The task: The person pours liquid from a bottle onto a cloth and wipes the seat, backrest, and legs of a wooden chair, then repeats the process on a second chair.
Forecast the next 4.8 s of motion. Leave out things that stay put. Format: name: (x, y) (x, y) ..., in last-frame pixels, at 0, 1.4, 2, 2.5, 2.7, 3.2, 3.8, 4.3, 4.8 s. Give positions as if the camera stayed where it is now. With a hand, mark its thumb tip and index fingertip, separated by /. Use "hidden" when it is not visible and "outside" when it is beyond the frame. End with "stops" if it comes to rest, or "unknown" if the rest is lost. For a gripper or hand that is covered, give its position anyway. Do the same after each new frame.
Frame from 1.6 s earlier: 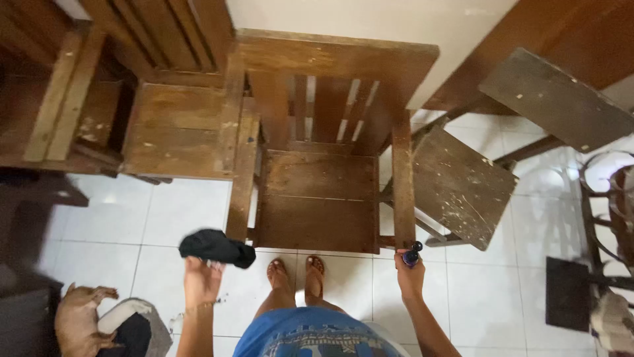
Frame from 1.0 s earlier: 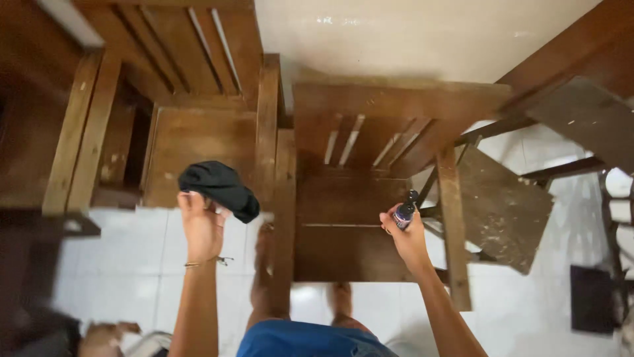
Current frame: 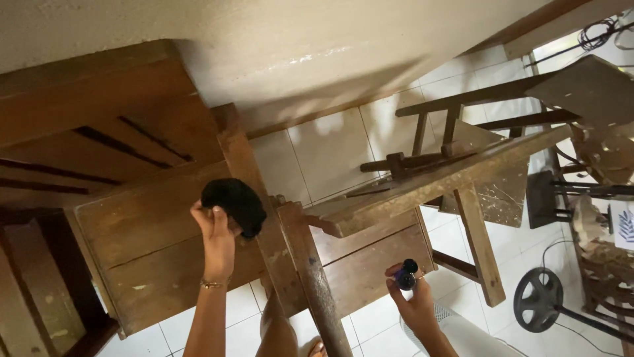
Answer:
black cloth: (236, 204) outside outside outside outside outside outside outside outside
small blue bottle with black flip cap: (406, 278) outside outside outside outside outside outside outside outside
left hand: (217, 208)/(212, 201) outside outside outside outside outside outside outside outside
right hand: (391, 281)/(392, 274) outside outside outside outside outside outside outside outside

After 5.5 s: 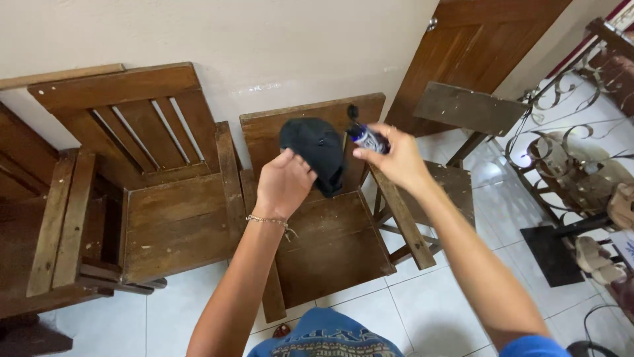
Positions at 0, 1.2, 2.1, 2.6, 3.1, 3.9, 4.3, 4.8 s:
black cloth: (315, 149) (297, 127) (321, 124) (238, 147) (247, 149) (268, 144) (264, 138) (239, 164)
small blue bottle with black flip cap: (368, 139) (333, 168) (345, 174) (340, 165) (336, 176) (320, 176) (328, 189) (335, 188)
left hand: (290, 150)/(300, 148) (312, 133)/(318, 125) (321, 152)/(340, 135) (237, 169)/(258, 149) (247, 172)/(267, 150) (263, 151)/(283, 143) (260, 153)/(279, 141) (250, 165)/(263, 172)
right hand: (357, 154)/(366, 133) (325, 167)/(333, 167) (334, 172)/(344, 172) (330, 162)/(340, 162) (324, 173)/(336, 174) (308, 173)/(319, 174) (317, 185)/(330, 185) (324, 186)/(337, 183)

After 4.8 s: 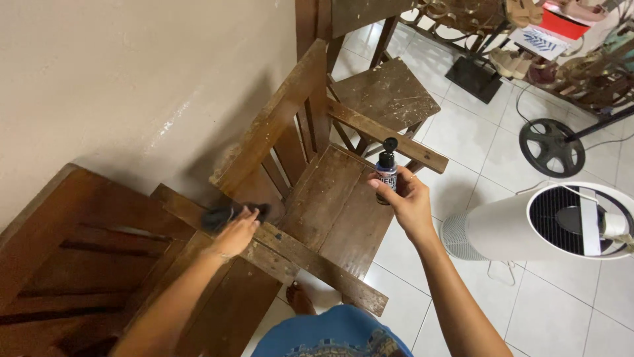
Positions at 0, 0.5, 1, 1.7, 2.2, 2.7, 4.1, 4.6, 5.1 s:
black cloth: (230, 216) (259, 203) (282, 225) (277, 263) (230, 184) (228, 197) (226, 161) (304, 94) (298, 87)
small blue bottle with black flip cap: (385, 177) (384, 178) (387, 178) (407, 138) (357, 101) (360, 59) (371, 31) (378, 36) (380, 43)
left hand: (241, 208)/(258, 203) (224, 220)/(253, 189) (239, 233)/(269, 205) (276, 283)/(265, 272) (249, 156)/(234, 162) (230, 177)/(220, 203) (250, 146)/(218, 154) (330, 90)/(310, 76) (328, 92)/(311, 72)
right hand: (376, 183)/(378, 169) (374, 183)/(377, 165) (376, 186)/(376, 170) (405, 145)/(396, 138) (358, 110)/(347, 100) (361, 66)/(350, 59) (370, 37)/(362, 31) (378, 43)/(368, 35) (381, 51)/(372, 44)

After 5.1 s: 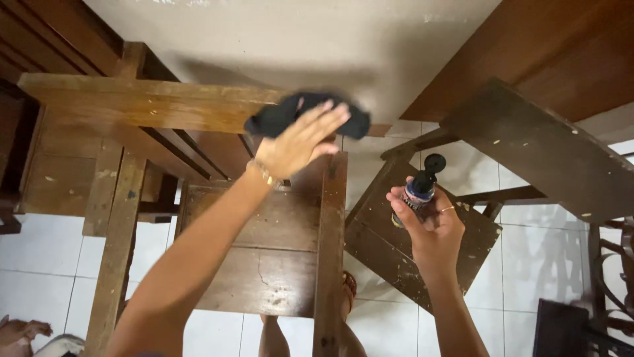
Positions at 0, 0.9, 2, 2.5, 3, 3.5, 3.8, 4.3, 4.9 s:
black cloth: (305, 114) (299, 160) (280, 137) (271, 144) (293, 183) (299, 188) (290, 172) (314, 168) (329, 192)
small blue bottle with black flip cap: (415, 195) (404, 200) (367, 224) (378, 230) (374, 221) (373, 215) (370, 210) (384, 213) (389, 218)
left hand: (332, 157)/(338, 119) (314, 181)/(327, 154) (290, 161)/(302, 140) (270, 147)/(287, 135) (291, 189)/(302, 173) (308, 189)/(312, 185) (295, 175)/(304, 168) (323, 184)/(331, 164) (354, 208)/(341, 178)
right hand: (400, 203)/(410, 183) (388, 210)/(400, 189) (351, 230)/(367, 212) (363, 234)/(379, 217) (360, 227)/(374, 211) (359, 221)/(373, 205) (355, 216)/(369, 201) (367, 219)/(383, 204) (375, 221)/(387, 209)

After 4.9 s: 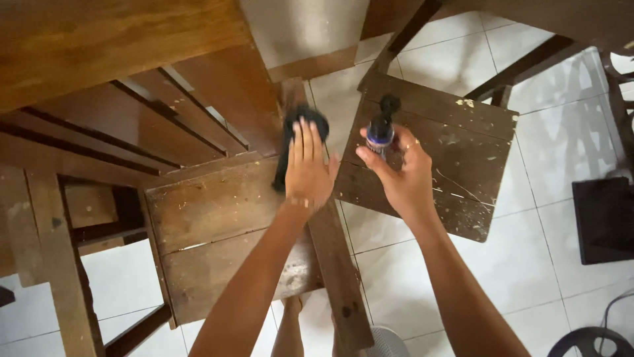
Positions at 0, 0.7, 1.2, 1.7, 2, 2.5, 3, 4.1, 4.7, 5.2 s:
black cloth: (300, 141) (291, 107) (308, 184) (281, 110) (310, 195) (301, 174) (334, 276) (320, 237) (348, 332) (345, 311)
small blue bottle with black flip cap: (377, 139) (405, 119) (421, 103) (422, 70) (428, 64) (414, 115) (390, 98) (371, 148) (416, 174) (397, 230)
left hand: (337, 149)/(309, 120) (334, 94)/(293, 82) (350, 192)/(320, 164) (317, 95)/(278, 87) (354, 185)/(314, 172) (337, 172)/(307, 151) (386, 262)/(340, 241) (368, 205)/(319, 201) (376, 328)/(347, 327) (352, 326)/(346, 315)
right hand: (360, 150)/(371, 130) (387, 133)/(398, 106) (405, 117)/(412, 92) (415, 92)/(408, 65) (422, 89)/(411, 60) (411, 140)/(399, 113) (388, 122)/(374, 96) (374, 168)/(355, 145) (416, 196)/(399, 171) (408, 254)/(384, 231)

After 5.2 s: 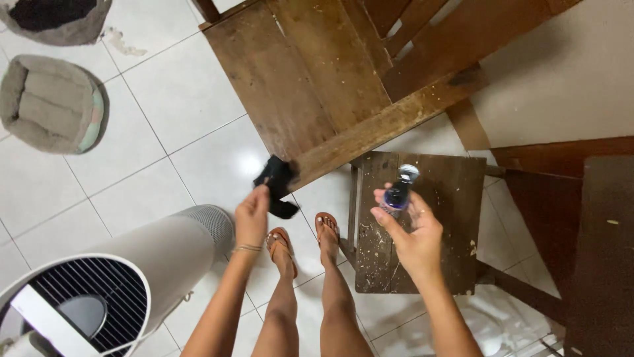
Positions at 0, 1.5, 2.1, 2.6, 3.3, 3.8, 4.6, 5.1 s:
black cloth: (276, 184) (275, 173) (297, 162) (300, 180) (276, 181) (354, 129) (272, 176) (266, 181)
small blue bottle with black flip cap: (395, 197) (446, 167) (468, 161) (486, 178) (478, 171) (475, 168) (449, 177) (377, 188)
left hand: (267, 192)/(272, 186) (306, 207)/(285, 168) (337, 189)/(325, 149) (333, 218)/(338, 179) (313, 206)/(308, 170) (389, 159)/(392, 121) (301, 187)/(293, 161) (252, 177)/(260, 182)
right hand: (377, 211)/(389, 187) (429, 176)/(442, 154) (448, 168)/(462, 145) (467, 186)/(480, 165) (460, 178)/(472, 155) (460, 174)/(471, 156) (434, 187)/(445, 168) (359, 198)/(375, 170)

